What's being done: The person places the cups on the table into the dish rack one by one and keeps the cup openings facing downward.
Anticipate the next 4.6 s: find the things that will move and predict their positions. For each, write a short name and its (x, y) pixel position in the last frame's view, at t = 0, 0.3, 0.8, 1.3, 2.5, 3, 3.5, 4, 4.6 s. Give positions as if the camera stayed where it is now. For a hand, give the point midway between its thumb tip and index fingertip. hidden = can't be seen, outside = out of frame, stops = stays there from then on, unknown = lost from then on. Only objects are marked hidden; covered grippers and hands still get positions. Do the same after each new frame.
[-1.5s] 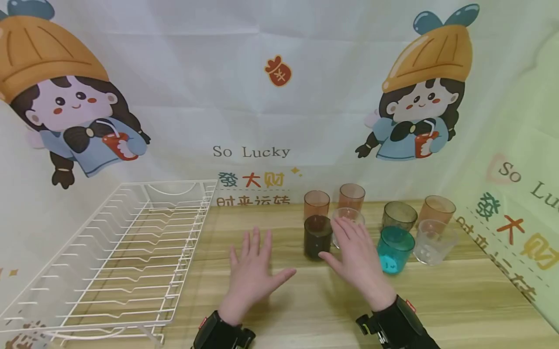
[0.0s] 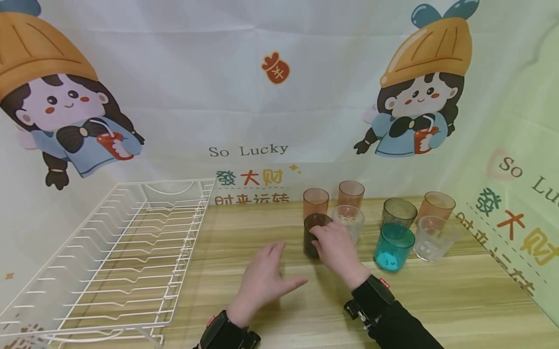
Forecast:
tall dark gray cup: (314, 236) (318, 234) (325, 226) (328, 215) (318, 212) (312, 214) (313, 215) (309, 217) (305, 217)
left hand: (288, 253) (290, 254) (290, 251) (286, 237) (289, 219) (291, 215) (292, 213) (289, 213) (285, 214)
right hand: (304, 232) (308, 231) (316, 224) (324, 214) (320, 213) (319, 214) (322, 216) (319, 217) (325, 210)

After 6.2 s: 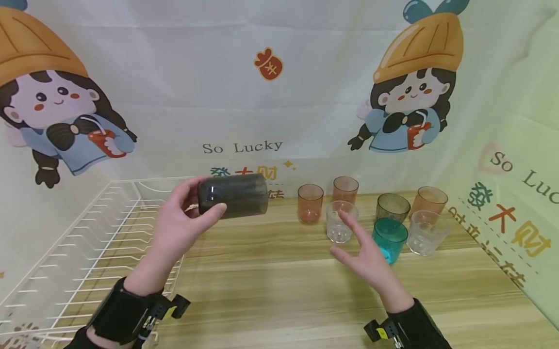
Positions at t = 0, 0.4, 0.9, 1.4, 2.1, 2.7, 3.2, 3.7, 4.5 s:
tall dark gray cup: (232, 196) (205, 184) (177, 174) (167, 174) (145, 175) (142, 175) (140, 185) (142, 194) (140, 193)
left hand: (216, 191) (192, 179) (169, 178) (155, 179) (135, 178) (134, 181) (134, 188) stops
right hand: (325, 225) (325, 232) (324, 236) stops

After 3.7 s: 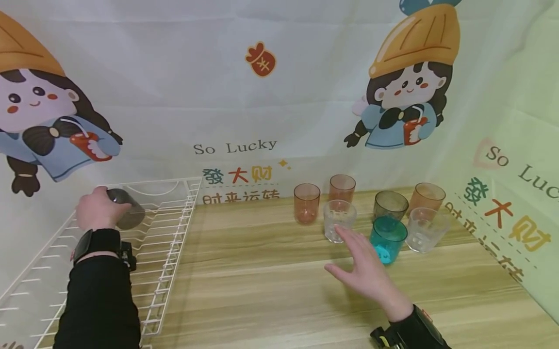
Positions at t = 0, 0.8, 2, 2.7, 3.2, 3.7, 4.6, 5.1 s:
tall dark gray cup: (126, 207) (125, 205) (115, 213) stops
left hand: (123, 198) (122, 195) (119, 195) (135, 188) (150, 184) (162, 184) (185, 201) (197, 213)
right hand: (320, 240) (320, 241) (325, 238) (331, 233) (341, 229) (350, 225) (355, 225) (359, 227)

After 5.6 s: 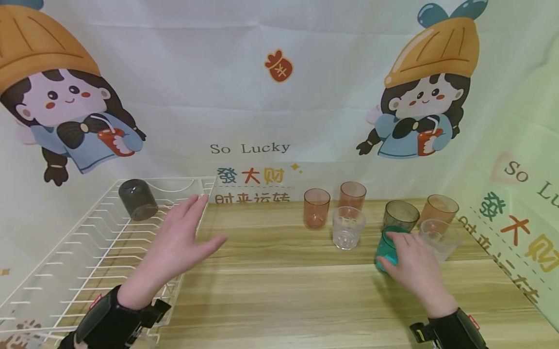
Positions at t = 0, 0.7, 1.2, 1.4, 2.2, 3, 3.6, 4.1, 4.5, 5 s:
teal cup: (390, 248) (392, 248) (390, 249) (386, 247) (367, 228) (354, 223) (343, 218) (336, 213) (338, 211) (330, 217)
left hand: (214, 213) (222, 212) (237, 218) (241, 219) (265, 225) (282, 230) (291, 228) (296, 224) (300, 221) (300, 220)
right hand: (369, 241) (372, 244) (374, 245) (371, 242) (355, 231) (344, 229) (337, 228) (334, 225) stops

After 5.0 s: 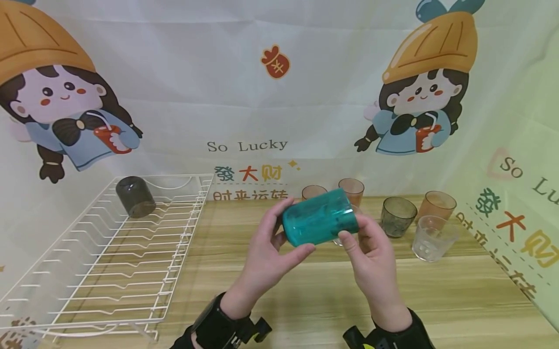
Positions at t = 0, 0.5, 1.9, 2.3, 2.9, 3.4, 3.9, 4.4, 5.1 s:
teal cup: (319, 218) (318, 219) (309, 222) (307, 218) (294, 207) (275, 190) (254, 172) (236, 162) (214, 161)
left hand: (297, 217) (296, 218) (289, 220) (284, 216) (272, 208) (254, 193) (234, 175) (218, 163) (199, 158)
right hand: (329, 221) (330, 223) (336, 225) (340, 226) (342, 227) (343, 230) (345, 232) (348, 235) (355, 239)

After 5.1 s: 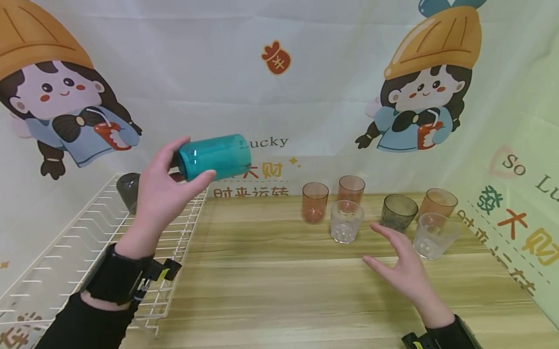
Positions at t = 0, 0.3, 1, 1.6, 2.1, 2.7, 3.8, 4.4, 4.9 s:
teal cup: (215, 158) (204, 158) (185, 161) (171, 168) (171, 175) (176, 185) (181, 193) stops
left hand: (200, 156) (191, 154) (175, 157) (165, 162) (164, 167) (172, 176) (181, 182) stops
right hand: (355, 236) (359, 238) (366, 240) stops

